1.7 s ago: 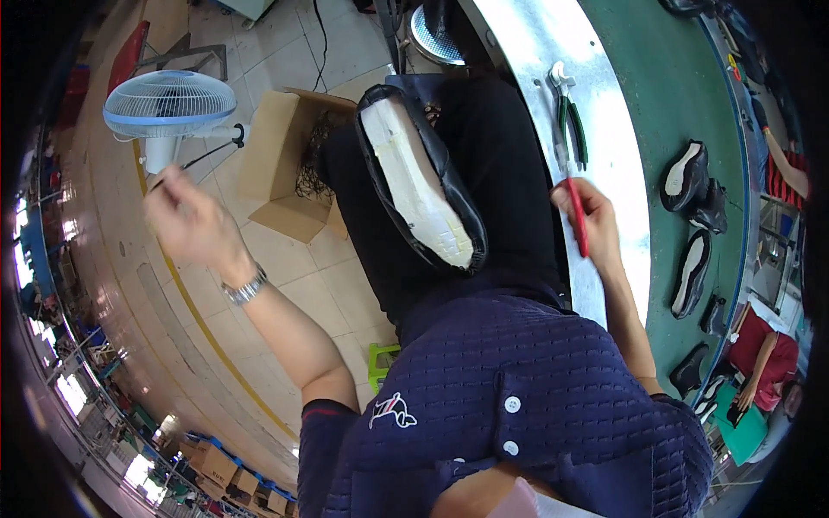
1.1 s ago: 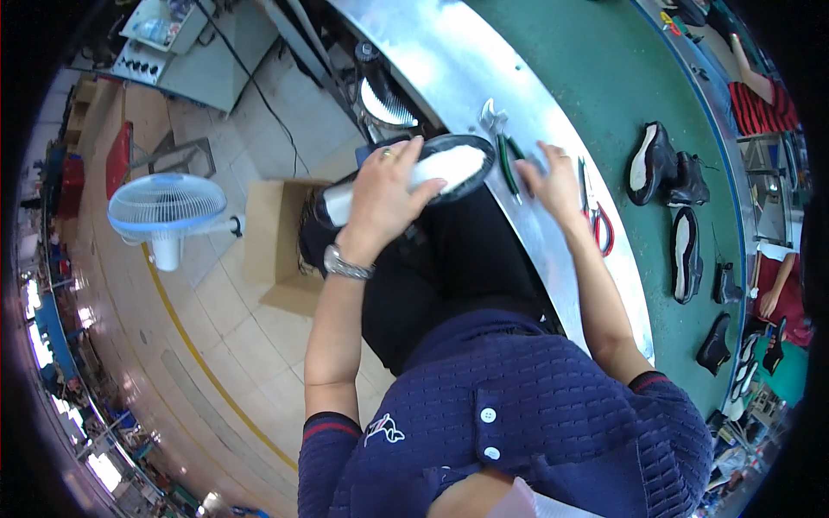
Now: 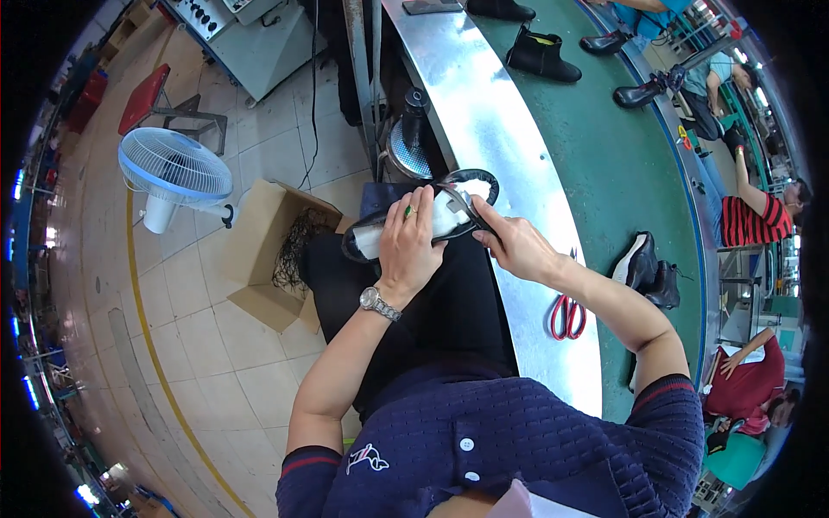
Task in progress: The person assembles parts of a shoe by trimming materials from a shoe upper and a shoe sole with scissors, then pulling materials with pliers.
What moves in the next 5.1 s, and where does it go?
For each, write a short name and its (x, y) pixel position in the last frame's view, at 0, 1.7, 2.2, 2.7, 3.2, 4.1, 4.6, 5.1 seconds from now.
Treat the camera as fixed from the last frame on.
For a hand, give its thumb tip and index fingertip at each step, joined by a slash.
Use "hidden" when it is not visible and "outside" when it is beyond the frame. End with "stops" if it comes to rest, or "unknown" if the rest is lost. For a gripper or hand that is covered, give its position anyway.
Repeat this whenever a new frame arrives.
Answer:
black ankle boot with white insole: (425, 215) (422, 206) (421, 211) (425, 206) (419, 203) (414, 232) (386, 282) (394, 283)
green-handled lasting pliers: (471, 212) (453, 187) (464, 228) (442, 198) (426, 183) (467, 200) (398, 299) (407, 307)
left hand: (437, 240)/(427, 186) (431, 225)/(421, 189) (415, 215)/(401, 178) (412, 234)/(404, 198) (415, 232)/(403, 207) (401, 281)/(338, 221) (349, 313)/(344, 302) (350, 279)/(361, 253)
right hand: (480, 235)/(472, 195) (463, 203)/(453, 161) (457, 242)/(444, 213) (457, 222)/(435, 174) (436, 216)/(420, 167) (472, 218)/(466, 185) (414, 320)/(380, 288) (426, 327)/(384, 297)

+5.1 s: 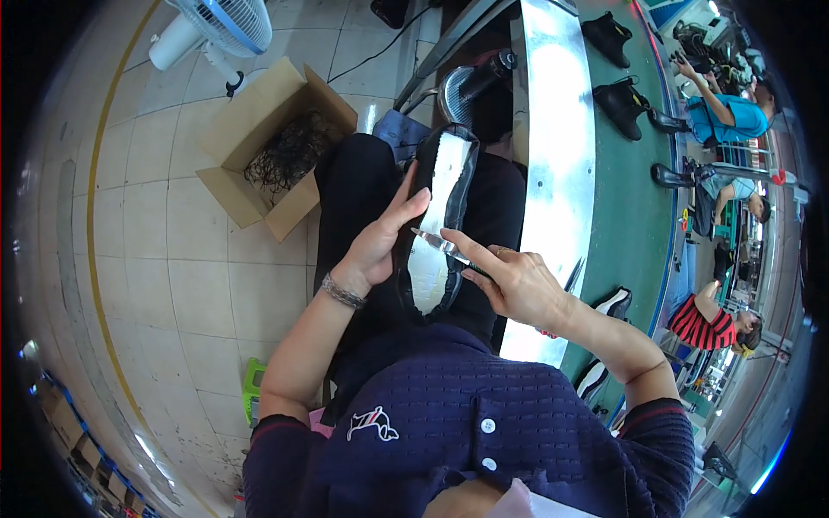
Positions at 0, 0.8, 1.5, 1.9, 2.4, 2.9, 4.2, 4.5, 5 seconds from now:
black ankle boot with white insole: (437, 220) (428, 222) (436, 221) (438, 221) (438, 225) (433, 217) (431, 213) (429, 223) (449, 256)
green-handled lasting pliers: (456, 251) (447, 176) (449, 213) (454, 273) (443, 236) (421, 266) (439, 243) (532, 232) (512, 311)
left hand: (421, 195)/(420, 173) (435, 208)/(412, 164) (435, 239)/(413, 177) (401, 231)/(414, 201) (425, 242)/(408, 198) (423, 262)/(415, 211) (427, 293)/(425, 247) (451, 225)/(428, 182) (435, 315)/(423, 204)
right hand: (474, 279)/(451, 231) (472, 206)/(442, 156) (471, 238)/(445, 188) (491, 277)/(425, 269) (469, 263)/(431, 211) (456, 265)/(416, 228) (456, 258)/(426, 210) (533, 235)/(515, 217) (497, 297)/(482, 318)

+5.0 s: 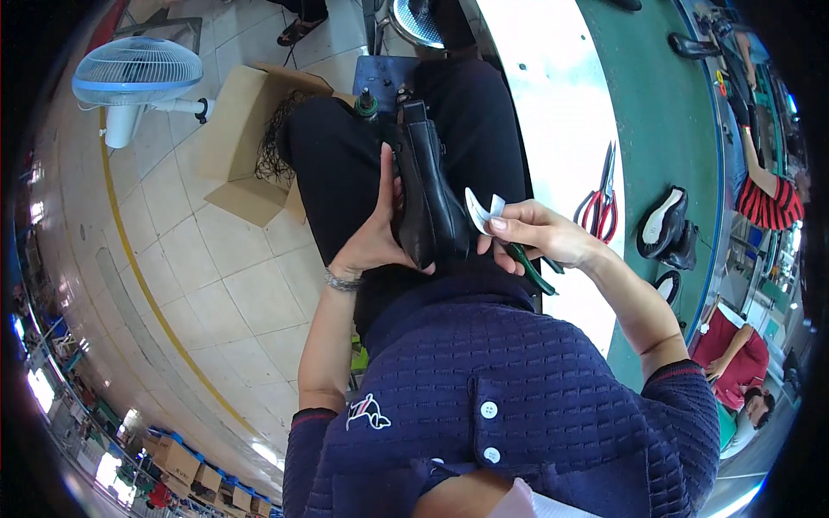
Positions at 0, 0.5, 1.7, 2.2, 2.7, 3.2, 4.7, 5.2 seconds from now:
black ankle boot with white insole: (427, 188) (433, 215) (427, 207) (410, 207) (409, 197) (463, 211) (512, 146) (540, 104)
green-handled lasting pliers: (505, 237) (493, 258) (494, 255) (470, 248) (515, 200) (572, 187) stops
left hand: (435, 257)/(377, 143) (428, 172)/(428, 158) (421, 152)/(429, 162) (398, 171)/(395, 155) (384, 158)/(396, 146) (456, 195)/(428, 142) (535, 99)/(488, 30) (471, 8)/(510, 3)
right hand: (490, 220)/(486, 249) (475, 244)/(490, 285) (466, 237)/(504, 283) (446, 251)/(494, 289) (507, 221)/(514, 217) (493, 232)/(501, 204) (543, 238)/(572, 194) (603, 201)/(558, 172)

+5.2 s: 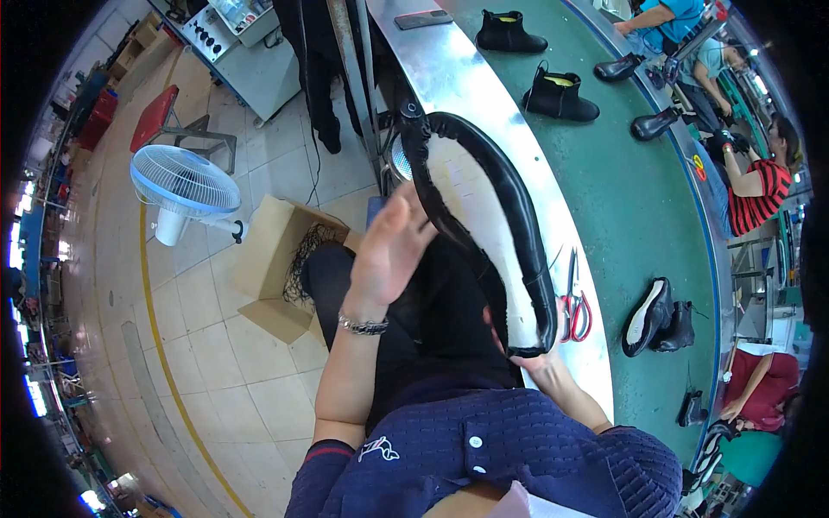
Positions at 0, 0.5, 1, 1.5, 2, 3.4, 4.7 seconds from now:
black ankle boot with white insole: (486, 231) (484, 248) (492, 253) (643, 241) (643, 256) stops
black ankle boot with white insole: (560, 97) (560, 97) (560, 97) (560, 97) (560, 97) (388, 274) (421, 309)
green-handled lasting pliers: (536, 291) (536, 291) (536, 291) (536, 291) (536, 291) (536, 291) (390, 253)
left hand: (388, 195)/(426, 172) (456, 223)/(458, 203) (511, 270)/(498, 225) (505, 259)/(500, 217) (457, 272)/(452, 246) (402, 345)/(367, 276) (356, 244)/(342, 226)
right hand: (548, 297)/(504, 283) (519, 294)/(486, 281) (533, 281)/(508, 277) (676, 250)/(674, 250) (555, 102)/(563, 95) (487, 231)/(492, 205) (401, 271)/(400, 235)

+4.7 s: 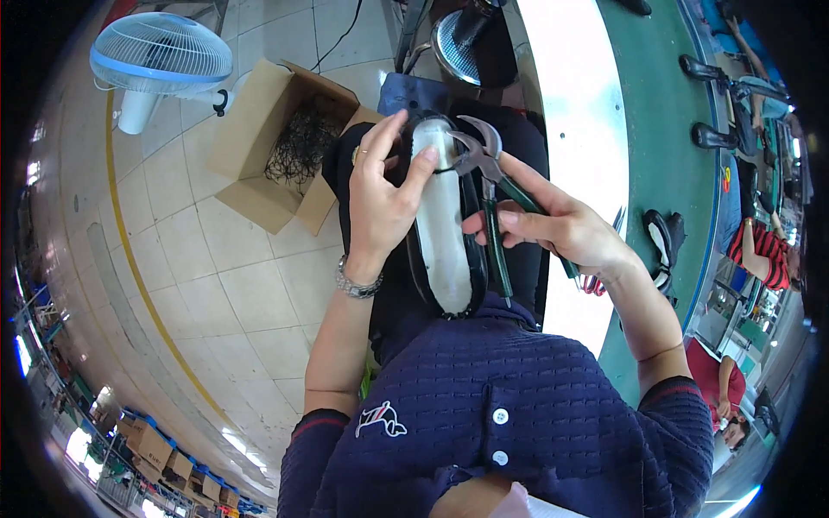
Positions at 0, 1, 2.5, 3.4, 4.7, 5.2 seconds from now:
black ankle boot with white insole: (443, 218) (450, 226) (432, 216) (434, 216) (436, 210) (512, 134)
green-handled lasting pliers: (499, 188) (483, 190) (530, 139) (575, 173) stops
thin black strip of material: (443, 170) (441, 186) (427, 171) (433, 168) hidden hidden
left hand: (431, 153)/(406, 121) (411, 168)/(425, 140) (403, 151)/(393, 124) (413, 172)/(408, 176) (231, 176)/(197, 172) (521, 154)/(516, 102)
right hand: (505, 214)/(492, 155) (488, 220)/(484, 158) (525, 177)/(535, 117) (582, 279)/(585, 275) (585, 268)/(598, 263) (553, 169)/(580, 160)

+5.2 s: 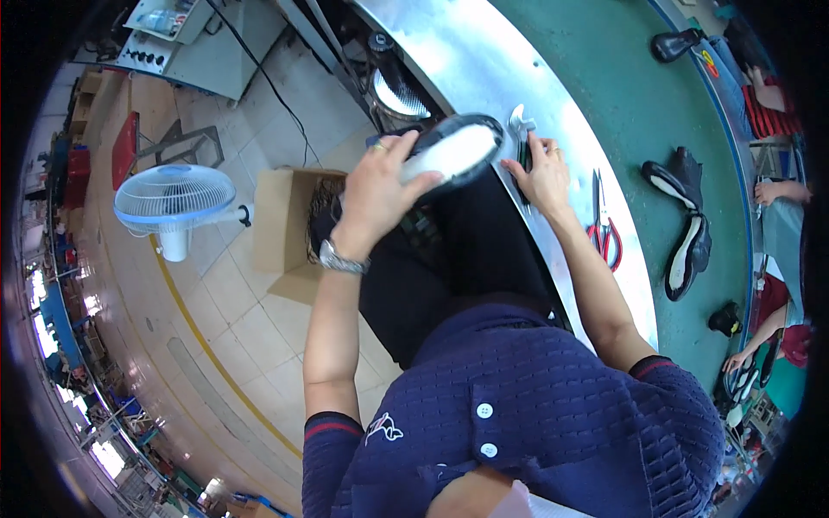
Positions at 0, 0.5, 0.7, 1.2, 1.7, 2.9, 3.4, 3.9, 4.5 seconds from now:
black ankle boot with white insole: (440, 155) (405, 149) (428, 137) (424, 165) (417, 161) (419, 158) (427, 154) (423, 154) (417, 156)
green-handled lasting pliers: (523, 145) (515, 146) (483, 131) (470, 144) (468, 88) (451, 129) (468, 176) (422, 115) (411, 161)
left hand: (436, 173)/(413, 133) (378, 102)/(369, 115) (433, 158)/(386, 111) (444, 186)/(418, 138) (445, 177)/(420, 137) (442, 171)/(409, 137) (414, 189)/(385, 146) (418, 186)/(394, 154) (419, 188)/(396, 170)
right hand: (512, 161)/(536, 138) (508, 158)/(495, 120) (474, 147)/(447, 111) (487, 165)/(466, 126) (468, 122)/(460, 72) (469, 145)/(444, 105) (456, 192)/(437, 161) (450, 163)/(413, 120) (431, 174)/(390, 127)

